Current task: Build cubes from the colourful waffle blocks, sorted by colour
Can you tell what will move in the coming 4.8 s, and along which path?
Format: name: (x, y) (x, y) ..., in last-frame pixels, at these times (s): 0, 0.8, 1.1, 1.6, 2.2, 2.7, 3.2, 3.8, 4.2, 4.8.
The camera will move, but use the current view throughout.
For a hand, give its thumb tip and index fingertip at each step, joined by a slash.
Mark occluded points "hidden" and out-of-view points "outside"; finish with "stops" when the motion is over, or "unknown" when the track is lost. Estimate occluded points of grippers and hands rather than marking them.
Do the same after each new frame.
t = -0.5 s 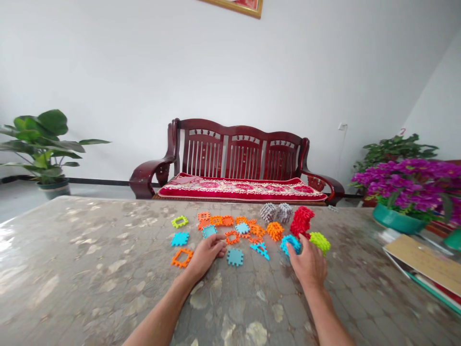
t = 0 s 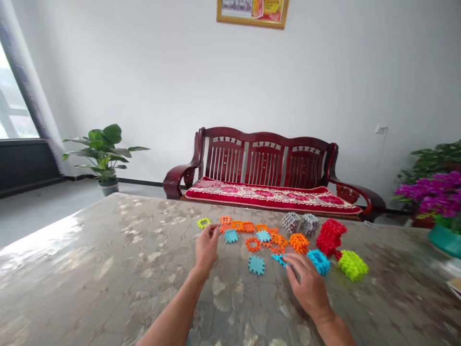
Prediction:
bright blue square waffle tile: (206, 239) (207, 239) (211, 234) (263, 257) (268, 263) (317, 254) (317, 255) stops
left hand: (218, 228)/(221, 227) (209, 243)/(202, 231) (212, 230)/(210, 226) (263, 257)/(251, 252) (269, 267)/(256, 260) (237, 247)/(240, 244) (232, 252)/(235, 246) (219, 244)/(217, 236) stops
right hand: (288, 265)/(283, 259) (293, 265)/(285, 263) (294, 265)/(285, 262) (272, 276)/(276, 249) (267, 273)/(268, 251) (316, 259)/(320, 247) (320, 259)/(321, 250) (286, 255)/(281, 244) (259, 240)/(264, 231) (263, 241)/(258, 228)

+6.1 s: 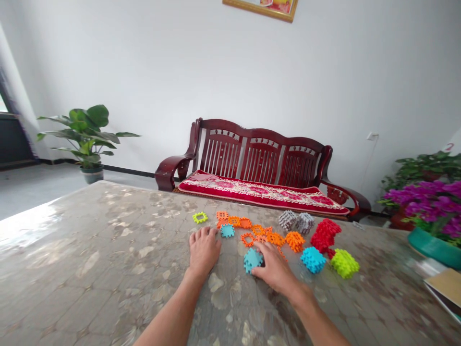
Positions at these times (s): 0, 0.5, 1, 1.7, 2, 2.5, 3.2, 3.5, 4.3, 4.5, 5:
pale teal square waffle tile: (254, 257) (247, 250) (231, 225) (229, 223) (243, 223) (239, 221) (240, 226) (234, 230) (227, 237) (228, 240) (266, 255)
pale teal square waffle tile: (251, 263) (246, 254) (230, 228) (229, 225) (242, 225) (239, 223) (239, 228) (233, 232) (226, 239) (227, 242) (265, 257)
pale teal square waffle tile: (228, 231) (228, 231) (228, 231) (225, 237) (234, 242) (235, 245) (228, 242) (227, 240) (226, 241) (227, 244) (264, 259)
left hand: (217, 240)/(218, 232) (217, 241)/(218, 232) (217, 241)/(219, 232) (219, 238)/(222, 229) (230, 243)/(233, 235) (235, 252)/(236, 245) (222, 234)/(225, 233) stops
right hand: (257, 269)/(251, 246) (249, 258)/(246, 244) (230, 230)/(234, 219) (229, 229)/(232, 220) (241, 227)/(245, 221) (238, 225)/(242, 220) (239, 230)/(241, 224) (231, 235)/(236, 224) (230, 243)/(229, 234) (234, 248)/(232, 236) (267, 267)/(264, 245)

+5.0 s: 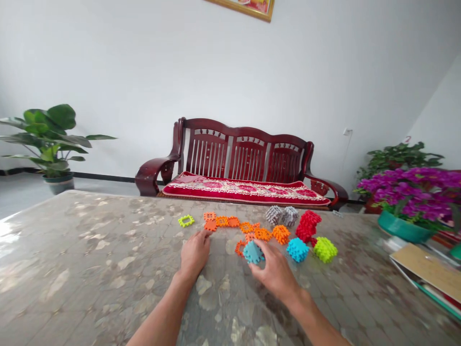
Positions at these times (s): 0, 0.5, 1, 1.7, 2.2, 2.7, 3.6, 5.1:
pale teal square waffle tile: (253, 251) (286, 265) (286, 262) (297, 271) (288, 263) (282, 256) hidden hidden
pale teal square waffle tile: (252, 253) (286, 267) (285, 264) (296, 273) (287, 265) (281, 258) hidden hidden
pale teal square waffle tile: (251, 255) (285, 269) (284, 266) (296, 274) (286, 267) (281, 260) hidden hidden
blue triangular waffle piece: (265, 255) (265, 255) (265, 255) (265, 255) (265, 255) (265, 255) (263, 266) (276, 261)
right hand: (254, 262)/(251, 241) (288, 275)/(286, 258) (290, 274)/(287, 259) (310, 283)/(295, 266) (293, 272)/(288, 260) (285, 266)/(282, 258) (270, 266)/(267, 264) (282, 266)/(275, 259)

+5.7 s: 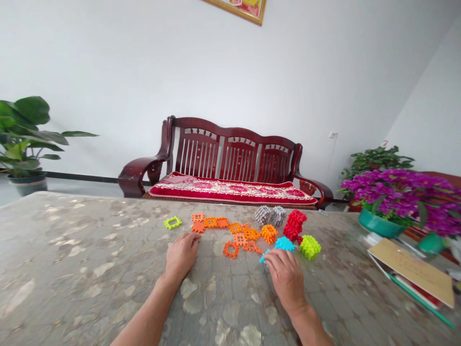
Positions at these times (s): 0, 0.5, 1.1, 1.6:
blue triangular waffle piece: (265, 257) (276, 258) (272, 258) (270, 254)
right hand: (269, 258)/(264, 259) (282, 255)/(278, 254) (286, 263)/(279, 263) (277, 269)/(267, 271)

